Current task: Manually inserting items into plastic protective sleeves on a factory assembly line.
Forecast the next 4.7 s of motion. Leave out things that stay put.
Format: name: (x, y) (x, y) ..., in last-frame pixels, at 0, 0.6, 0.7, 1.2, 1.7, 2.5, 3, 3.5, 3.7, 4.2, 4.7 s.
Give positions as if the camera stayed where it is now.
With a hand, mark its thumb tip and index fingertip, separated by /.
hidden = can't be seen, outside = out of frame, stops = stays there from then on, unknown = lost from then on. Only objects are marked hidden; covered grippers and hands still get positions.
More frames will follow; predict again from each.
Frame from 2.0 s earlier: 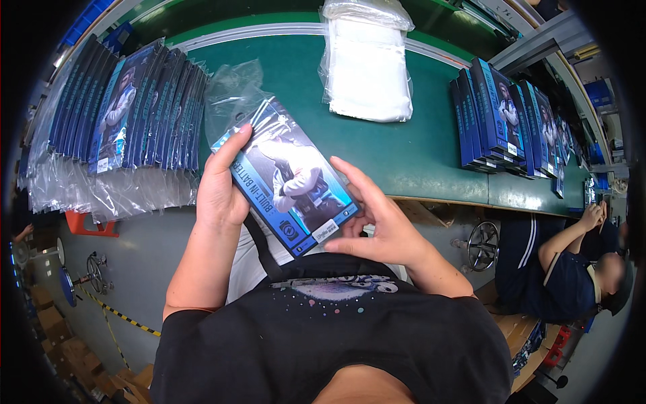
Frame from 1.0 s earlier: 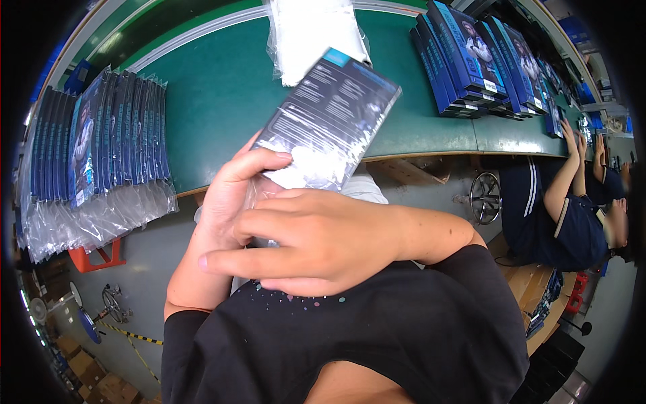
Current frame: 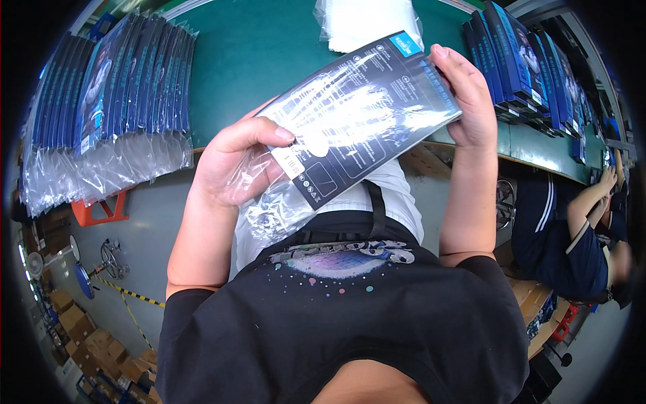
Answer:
blue battery box: (355, 119) (292, 23) (290, 25) (276, 28) hidden hidden hidden hidden hidden hidden hidden
blue battery box: (517, 56) (517, 56) (517, 56) (517, 56) (517, 56) (506, 46) (525, 60) (389, 125) (372, 105) (372, 102) (360, 116)
clear plastic sleeve: (338, 136) (290, 57) (288, 57) (275, 60) hidden hidden hidden hidden hidden hidden hidden
clear plastic sleeve: hidden hidden hidden hidden hidden hidden hidden (376, 7) (375, 6) (374, 10) (371, 25)
left hand: (272, 126)/(320, 107) (234, 61)/(276, 38) (235, 61)/(275, 38) (217, 70)/(254, 42) unknown
right hand: (440, 47)/(431, 63) (318, 137)/(310, 140) (318, 143)/(319, 140) (317, 152)/(314, 150) (376, 110)/(367, 115) (478, 39)/(509, 27) (557, 74)/(505, 25) (416, 93)/(379, 68) (396, 77)/(357, 49) (385, 78)/(386, 47) (374, 92)/(382, 76)

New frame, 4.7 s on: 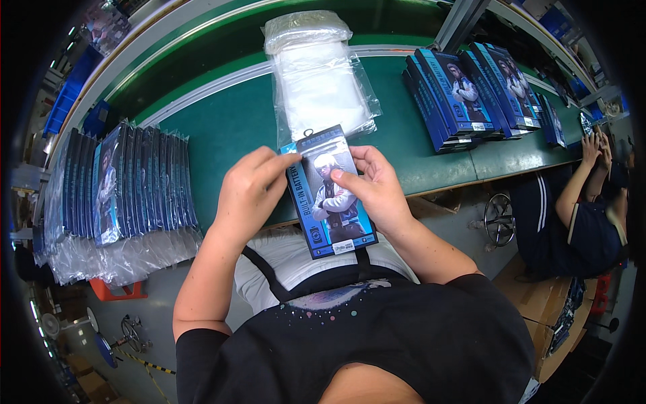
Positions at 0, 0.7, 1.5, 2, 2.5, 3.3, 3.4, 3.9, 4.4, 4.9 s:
blue battery box: (329, 194) (269, 144) (283, 189) (97, 184) hidden hidden hidden hidden hidden hidden
blue battery box: (455, 91) (455, 91) (455, 91) (455, 91) (437, 92) (337, 158) (349, 162) (346, 165) (316, 180) (371, 82)
clear plastic sleeve: (318, 113) (271, 146) (277, 195) (97, 196) hidden hidden hidden hidden hidden hidden
clear plastic sleeve: hidden hidden hidden hidden (323, 97) (323, 79) (320, 81) (325, 89) (291, 122) (378, 107)
left hand: (280, 170)/(293, 156) (282, 209)/(302, 184) (230, 241)/(233, 187) (104, 216)/(90, 192) (289, 126)/(298, 117) (295, 118)/(298, 107) (294, 118)/(294, 111) (292, 132)/(301, 120) (292, 137)/(297, 123) (351, 223)/(384, 190)
right hand: (335, 172)/(340, 153) (315, 219)/(315, 137) (365, 140)/(363, 134) (466, 76)/(453, 75) (422, 97)/(443, 70) (349, 133)/(330, 112) (354, 136)/(333, 111) (352, 143)/(358, 114) (335, 179)/(340, 166) (433, 148)/(439, 110)

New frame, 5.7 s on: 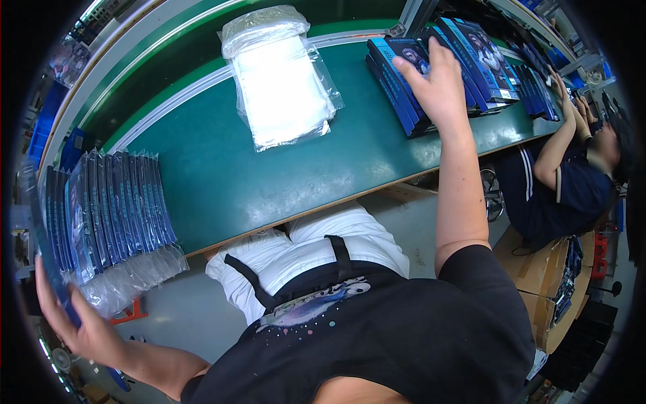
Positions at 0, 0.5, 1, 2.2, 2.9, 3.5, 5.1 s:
blue battery box: (410, 73) (398, 74) (399, 155) (308, 207) (284, 219) (346, 173) (44, 247)
clear plastic sleeve: hidden hidden (274, 97) (248, 124) (254, 159) (357, 184) (48, 255)
left hand: (68, 277)/(45, 260) (251, 174)/(261, 142) (269, 140)/(274, 131) (242, 178)/(247, 163) (251, 178)/(256, 160) (267, 196)/(307, 180) (60, 289)/(39, 283)
right hand: (397, 60)/(426, 41) (386, 88)/(412, 56) (414, 126)/(355, 141) (309, 181)/(306, 139) (294, 216)/(299, 195) (359, 174)/(343, 159) (379, 86)/(379, 81)

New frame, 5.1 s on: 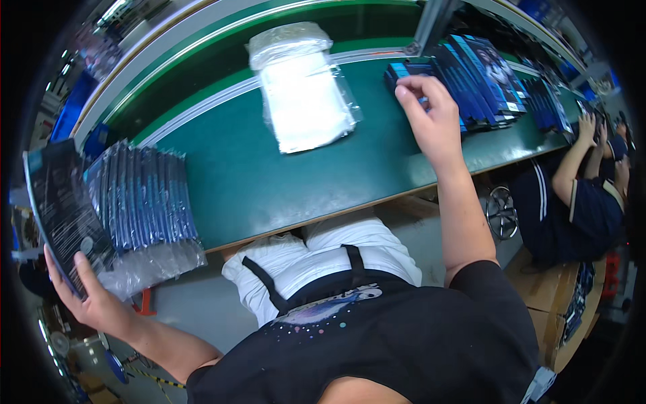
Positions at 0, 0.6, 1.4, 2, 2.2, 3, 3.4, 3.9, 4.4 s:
blue battery box: (66, 214) (90, 190) stops
blue battery box: (416, 89) (416, 89) (409, 123) (368, 196) (342, 206) (326, 206) (326, 215) (319, 227) (284, 226)
clear plastic sleeve: (69, 222) (89, 203) stops
clear plastic sleeve: hidden hidden (305, 99) (307, 101) (309, 100) (299, 114) (275, 130) (266, 149) (266, 183)
left hand: (75, 257)/(53, 247) (96, 211)/(85, 200) (296, 142)/(306, 131) (298, 144)/(300, 137) (298, 147)/(298, 140) (276, 160)/(284, 145) (268, 184)/(277, 168) (268, 210)/(281, 195) (262, 189)/(267, 177)
right hand: (401, 98)/(401, 94) (408, 105)/(433, 82) (445, 103)/(392, 104) (380, 171)/(358, 152) (346, 175)/(325, 149) (332, 178)/(337, 147) (330, 186)/(332, 164) (322, 199)/(323, 182) (314, 236)/(310, 209)

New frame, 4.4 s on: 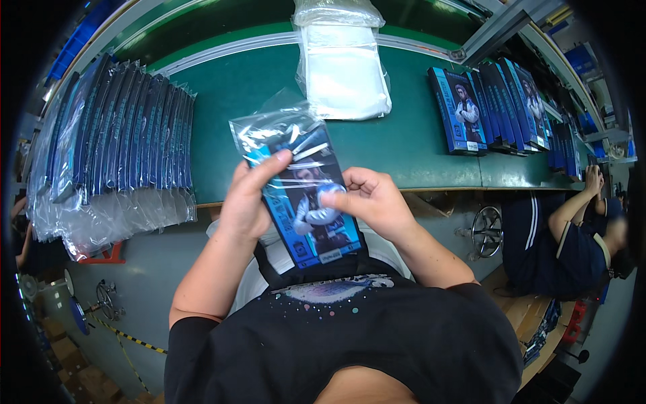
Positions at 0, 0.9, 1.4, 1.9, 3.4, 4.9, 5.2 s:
blue battery box: (306, 197) (356, 164) (82, 134) (47, 145) hidden hidden hidden
clear plastic sleeve: (285, 146) (349, 175) (85, 150) (45, 163) hidden hidden hidden
pack of clear plastic sleeves: (342, 58) (342, 58) (342, 58) (342, 58) (342, 58) (341, 43) (340, 43)
left hand: (280, 151)/(286, 140) (306, 194)/(326, 159) (99, 246)/(58, 182) (61, 136)/(61, 117) (72, 195)/(51, 188) (340, 102)/(355, 75) (340, 107)/(355, 75)
right hand: (325, 214)/(324, 184) (314, 264)/(287, 237) (433, 117)/(421, 129) (411, 129)/(404, 136) (142, 165)/(158, 145) outside (354, 22)/(361, 5)

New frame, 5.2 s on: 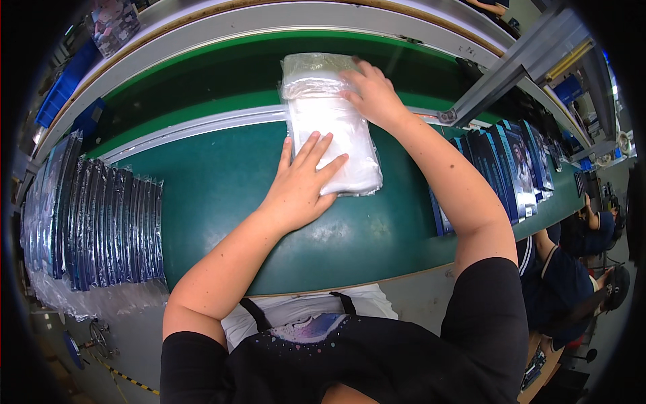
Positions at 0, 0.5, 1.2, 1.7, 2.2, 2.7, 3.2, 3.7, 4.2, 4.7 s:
blue battery box: (440, 207) (448, 191) (410, 264) (383, 262) (370, 255) (355, 291) (328, 310) (389, 302) (446, 393) (351, 292)
clear plastic sleeve: hidden hidden (333, 153) (336, 144) (339, 143) (336, 182) (300, 230) (353, 258) (394, 340) (328, 282)
left hand: (330, 192)/(345, 158) (317, 189)/(327, 179) (313, 180)/(320, 171) (302, 171)/(306, 168) (298, 184)/(310, 168) (289, 229)/(298, 227) (299, 241)/(300, 221) (331, 306)/(358, 251) (241, 282)/(307, 274) (293, 297)/(321, 249)
right hand: (342, 89)/(350, 68) (419, 192)/(448, 163) (406, 208)/(383, 192) (369, 217)/(347, 191) (361, 211)/(373, 170) (351, 245)/(360, 211) (329, 285)/(337, 279) (377, 295)/(409, 267) (421, 315)/(420, 323) (386, 273)/(390, 262)

